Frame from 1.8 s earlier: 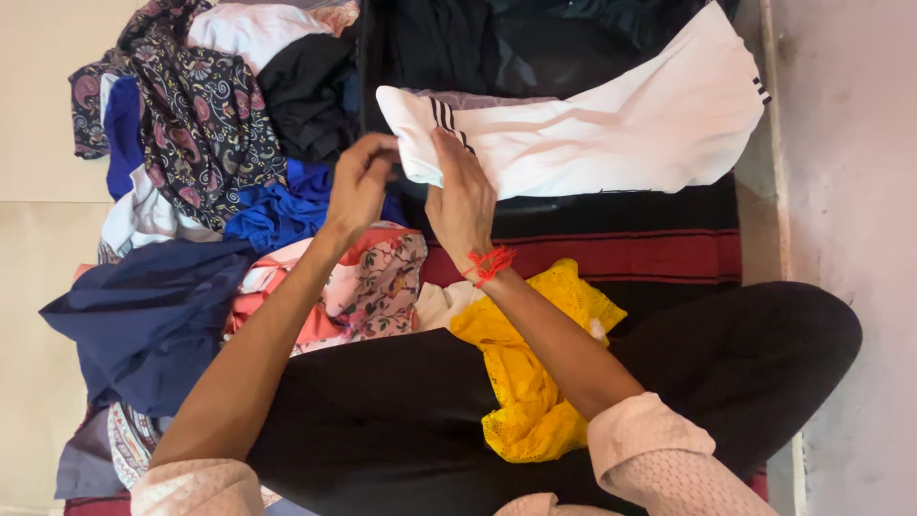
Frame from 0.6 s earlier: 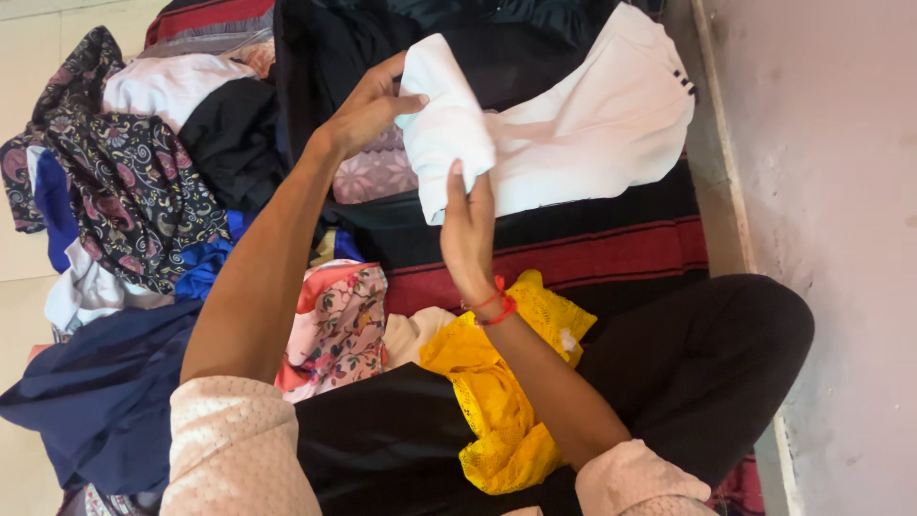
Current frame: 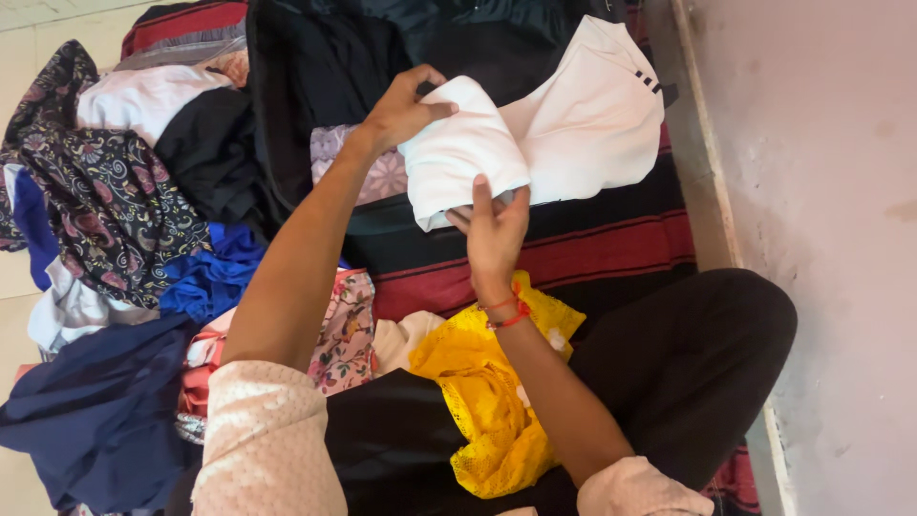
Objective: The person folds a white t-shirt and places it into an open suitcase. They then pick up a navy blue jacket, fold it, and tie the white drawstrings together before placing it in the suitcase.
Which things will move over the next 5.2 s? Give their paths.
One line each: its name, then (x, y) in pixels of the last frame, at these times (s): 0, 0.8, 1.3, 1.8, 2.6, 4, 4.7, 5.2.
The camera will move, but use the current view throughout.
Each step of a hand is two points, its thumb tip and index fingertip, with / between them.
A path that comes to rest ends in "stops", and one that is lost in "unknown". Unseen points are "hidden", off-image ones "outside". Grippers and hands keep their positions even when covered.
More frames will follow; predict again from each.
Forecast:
white t-shirt with black lettering: (523, 143) (516, 151) (517, 149) (516, 152) (519, 148) (497, 180) (544, 137) (550, 133)
left hand: (454, 109)/(448, 90) (458, 140)/(456, 134) (465, 133)/(458, 124) (463, 137)/(452, 131) (456, 123)/(431, 136) (426, 183)/(446, 142) (484, 126)/(487, 123) (501, 99)/(504, 98)
right hand: (482, 179)/(500, 166) (428, 228)/(422, 223) (413, 244)/(420, 221) (409, 257)/(413, 250) (459, 214)/(445, 186) (508, 246)/(512, 211) (614, 149)/(609, 130) (583, 154)/(602, 138)

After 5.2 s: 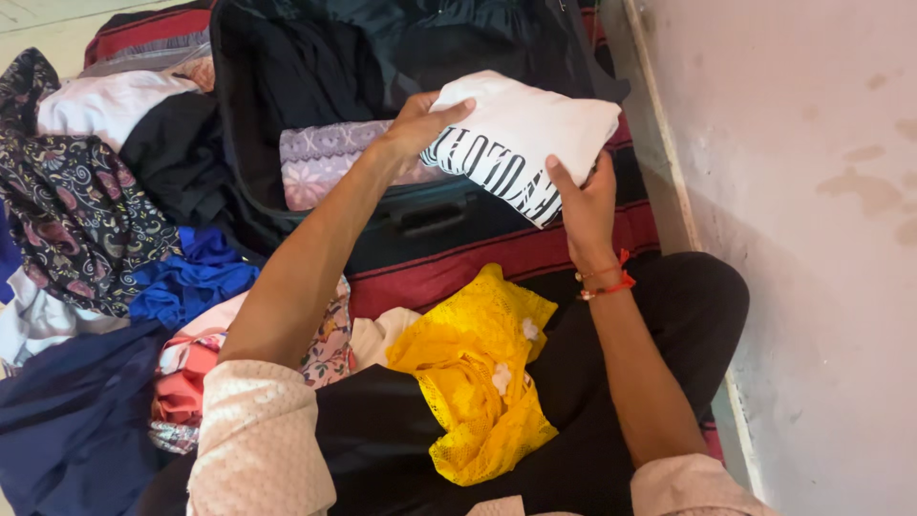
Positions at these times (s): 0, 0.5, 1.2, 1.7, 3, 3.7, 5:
white t-shirt with black lettering: (519, 140) (515, 149) (500, 153) (483, 188) (424, 224) (440, 225) (417, 241)
left hand: (469, 107)/(472, 106) (451, 131)/(441, 86) (442, 149)/(440, 135) (372, 188)/(397, 166) (327, 203)/(362, 208) (331, 200)/(376, 195) (320, 268)/(340, 246)
right hand: (551, 161)/(569, 145) (574, 174)/(615, 144) (541, 167)/(547, 129) (573, 124)/(549, 97) (518, 161)/(507, 170) (520, 156)/(502, 165) (520, 256)/(489, 257)

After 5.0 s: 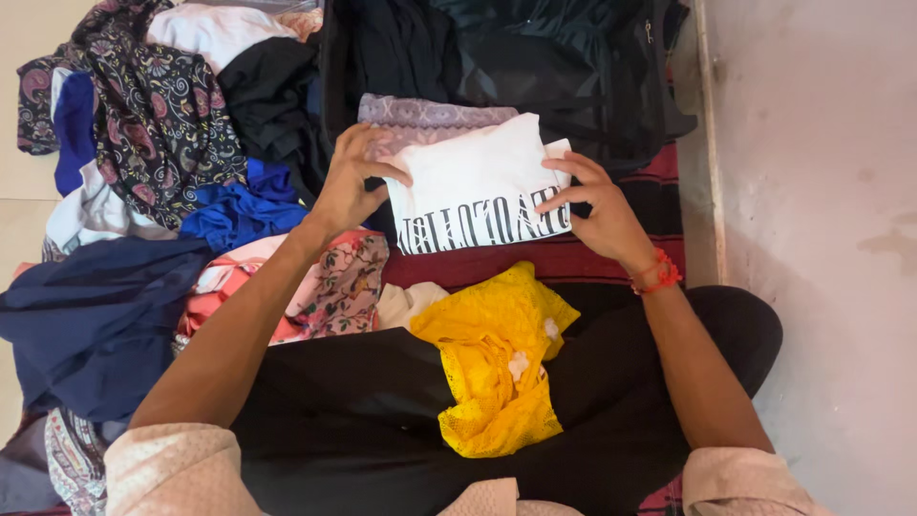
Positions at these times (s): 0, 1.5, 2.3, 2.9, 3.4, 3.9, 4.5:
white t-shirt with black lettering: (476, 186) (479, 197) (508, 197) (500, 208) (505, 205) (477, 216) (502, 177)
left hand: (383, 196)/(406, 178) (431, 187)/(438, 176) (496, 200)/(507, 162) (458, 179)/(457, 160) (452, 175)/(461, 160) (439, 175)/(445, 175) (445, 108)/(459, 126)
right hand: (563, 219)/(538, 211) (538, 158)/(561, 147) (524, 211)/(518, 161) (549, 210)/(525, 174) (571, 196)/(545, 158) (537, 183)/(532, 175) (568, 138)/(555, 142)

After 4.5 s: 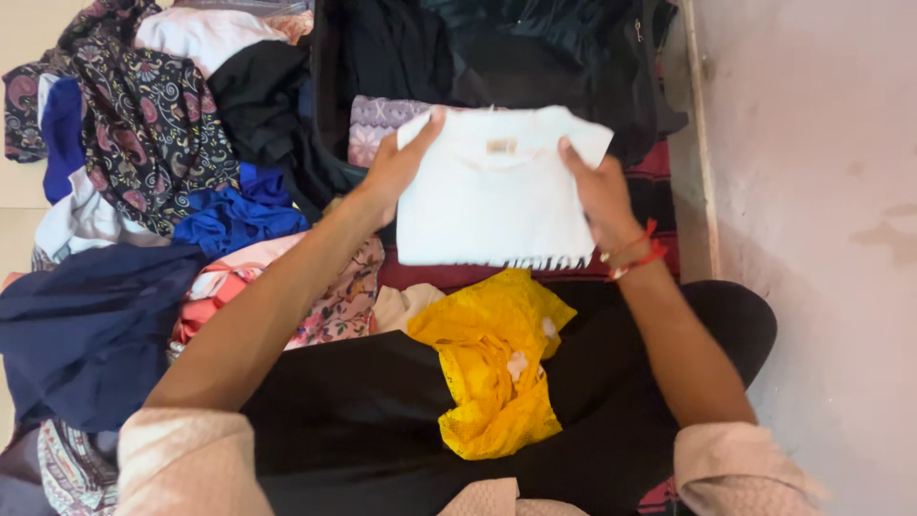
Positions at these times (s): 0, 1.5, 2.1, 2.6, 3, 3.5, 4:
white t-shirt with black lettering: (497, 186) (510, 58) (504, 63) stops
left hand: (438, 118)/(453, 135) (509, 62)/(489, 12) (505, 107)/(475, 34) (502, 111)/(473, 38) (505, 94)/(483, 43) (505, 131)/(484, 107) (473, 77)/(457, 53)
right hand: (563, 146)/(550, 150) (550, 28)/(566, 15) (510, 63)/(533, 34) (507, 68)/(522, 25) (507, 86)/(513, 46) (485, 81)/(496, 45) (503, 119)/(511, 121)

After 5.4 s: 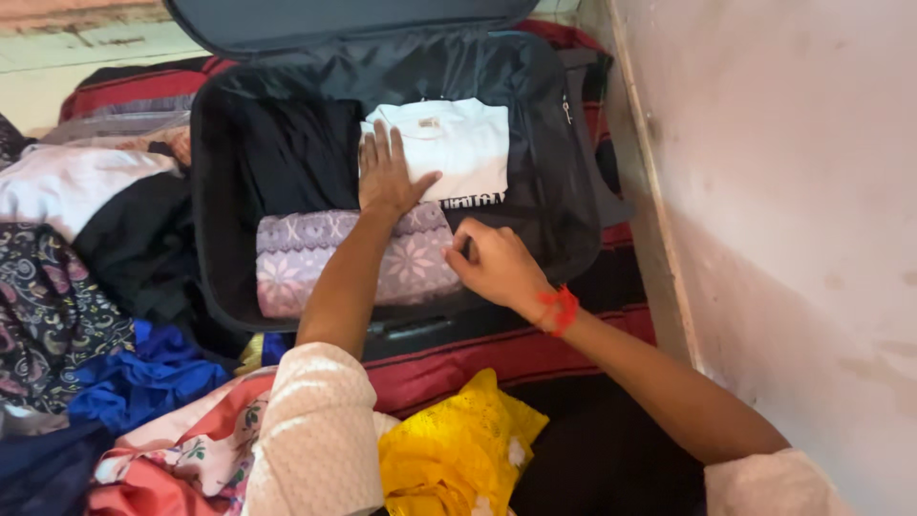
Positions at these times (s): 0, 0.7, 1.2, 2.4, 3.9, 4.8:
navy blue jacket with white drawstrings: (46, 470) (46, 470) (46, 470) (46, 470) (317, 353) (401, 377)
left hand: (439, 173)/(390, 123) (443, 180)/(393, 128) (428, 178)/(390, 131) (393, 391)/(342, 306) (480, 333)/(479, 281) (178, 465)/(158, 447)
right hand: (446, 247)/(461, 244) (454, 195)/(460, 112) (455, 207)/(452, 135) (510, 331)/(504, 275) (537, 301)/(536, 273) (426, 403)/(410, 366)

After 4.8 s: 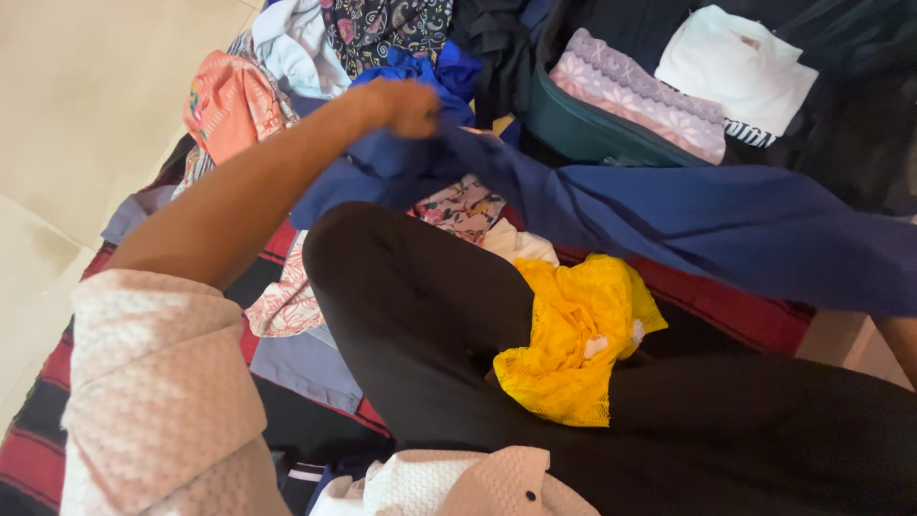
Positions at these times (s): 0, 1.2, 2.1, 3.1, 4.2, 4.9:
navy blue jacket with white drawstrings: (587, 204) (617, 167) (698, 305) (659, 216) (701, 159) (666, 169)
left hand: (439, 138)/(425, 128) (582, 130)/(556, 102) (660, 367)/(646, 339) (691, 156)/(720, 117) (536, 63)/(549, 81) (556, 31)/(549, 49)
right hand: (664, 165)/(648, 153) (793, 165)/(793, 179) (813, 212)/(794, 231) (830, 205)/(831, 185) outside (910, 167)/(892, 165)

